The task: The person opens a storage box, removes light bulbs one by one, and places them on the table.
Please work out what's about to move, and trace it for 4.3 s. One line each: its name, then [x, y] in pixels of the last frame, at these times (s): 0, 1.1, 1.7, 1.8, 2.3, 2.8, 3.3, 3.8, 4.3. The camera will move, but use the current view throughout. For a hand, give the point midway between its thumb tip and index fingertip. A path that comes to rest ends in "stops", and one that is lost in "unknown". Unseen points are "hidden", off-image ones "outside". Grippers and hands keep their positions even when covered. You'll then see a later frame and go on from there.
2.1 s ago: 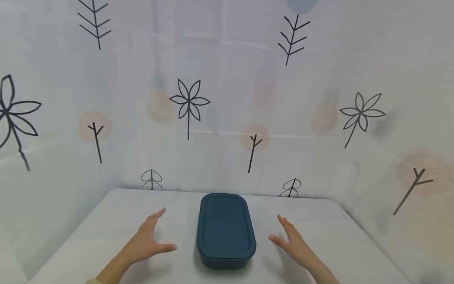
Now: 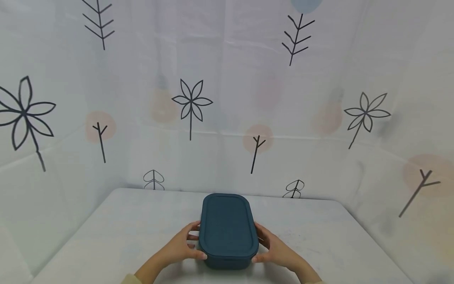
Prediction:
dark teal box lid: [228, 226] [227, 218] [213, 213] [208, 212] [189, 208] [173, 209] [159, 211] [146, 218] [142, 226]
left hand: [210, 238] [207, 224] [189, 223] [184, 223] [165, 220] [147, 221] [129, 224] [116, 232] [115, 242]
right hand: [259, 239] [260, 228] [246, 221] [242, 219] [224, 217] [208, 219] [192, 223] [180, 230] [173, 239]

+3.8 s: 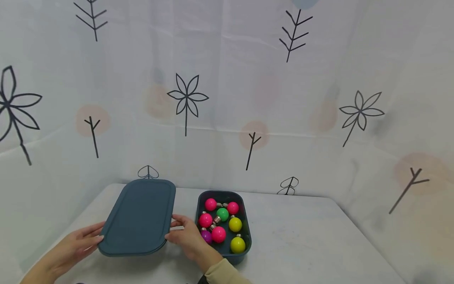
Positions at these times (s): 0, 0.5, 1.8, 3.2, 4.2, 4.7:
dark teal box lid: [140, 216] [135, 224] [138, 234] stops
left hand: [108, 231] [108, 241] unknown
right hand: [174, 228] [168, 237] [166, 240] [199, 202] [211, 212] [211, 232]

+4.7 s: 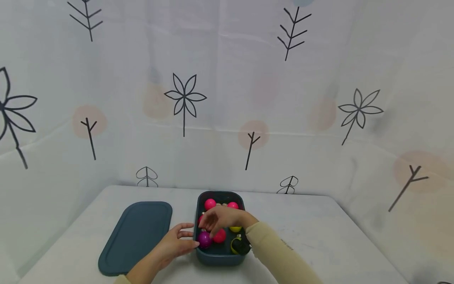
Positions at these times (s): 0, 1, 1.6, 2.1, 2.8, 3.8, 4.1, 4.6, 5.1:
purple light bulb: [204, 240] [204, 241] [206, 229] [216, 221] [239, 213] [264, 206] [266, 208] [265, 212] [265, 215]
right hand: [211, 234] [211, 240] [214, 229] [223, 221] [247, 213] [272, 206] [274, 209] [274, 214] [273, 217]

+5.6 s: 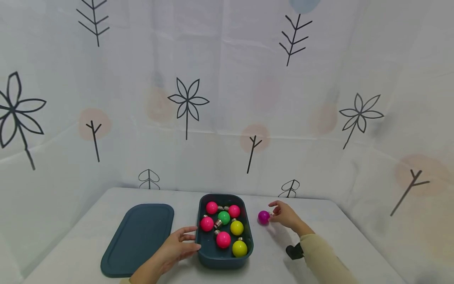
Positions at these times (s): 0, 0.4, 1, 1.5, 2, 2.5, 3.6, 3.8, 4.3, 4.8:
pink light bulb: [207, 224] [207, 224] [207, 224] [207, 224] [207, 224] [207, 224] [206, 223] [206, 223] [206, 222] [211, 213]
right hand: [276, 215] [272, 210] [260, 204] [251, 201] [239, 199] [224, 204] [214, 222] [213, 224] [213, 223] [218, 213]

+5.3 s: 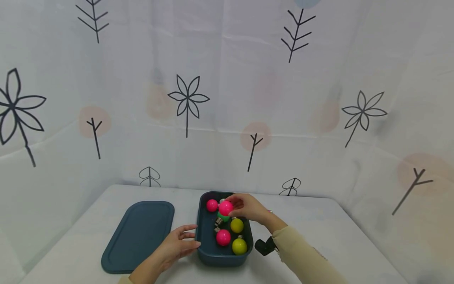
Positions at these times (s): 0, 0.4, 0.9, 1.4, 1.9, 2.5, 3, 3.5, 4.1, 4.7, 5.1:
pink light bulb: [226, 208] [237, 207] [251, 208] [264, 215] [275, 218] [277, 224] [276, 225] [278, 226] [285, 226] stops
right hand: [233, 209] [245, 209] [259, 209] [273, 216] [284, 221] [287, 226] [285, 226] [288, 225] [292, 222] [293, 219] [289, 215]

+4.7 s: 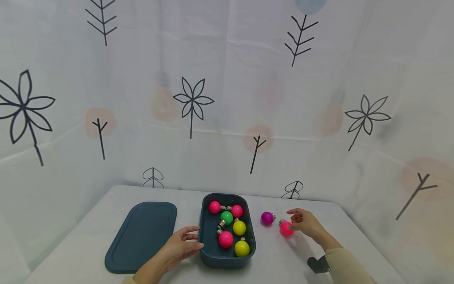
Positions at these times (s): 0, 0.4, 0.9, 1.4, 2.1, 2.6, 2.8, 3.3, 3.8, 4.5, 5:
green light bulb: [226, 217] [226, 217] [226, 217] [226, 217] [226, 217] [226, 217] [226, 217] [226, 217] [219, 222] [215, 224] [219, 214]
right hand: [296, 222] [291, 218] [280, 214] [265, 210] [246, 206] [231, 206] [229, 207] [232, 215] [227, 222] [222, 224] [226, 215]

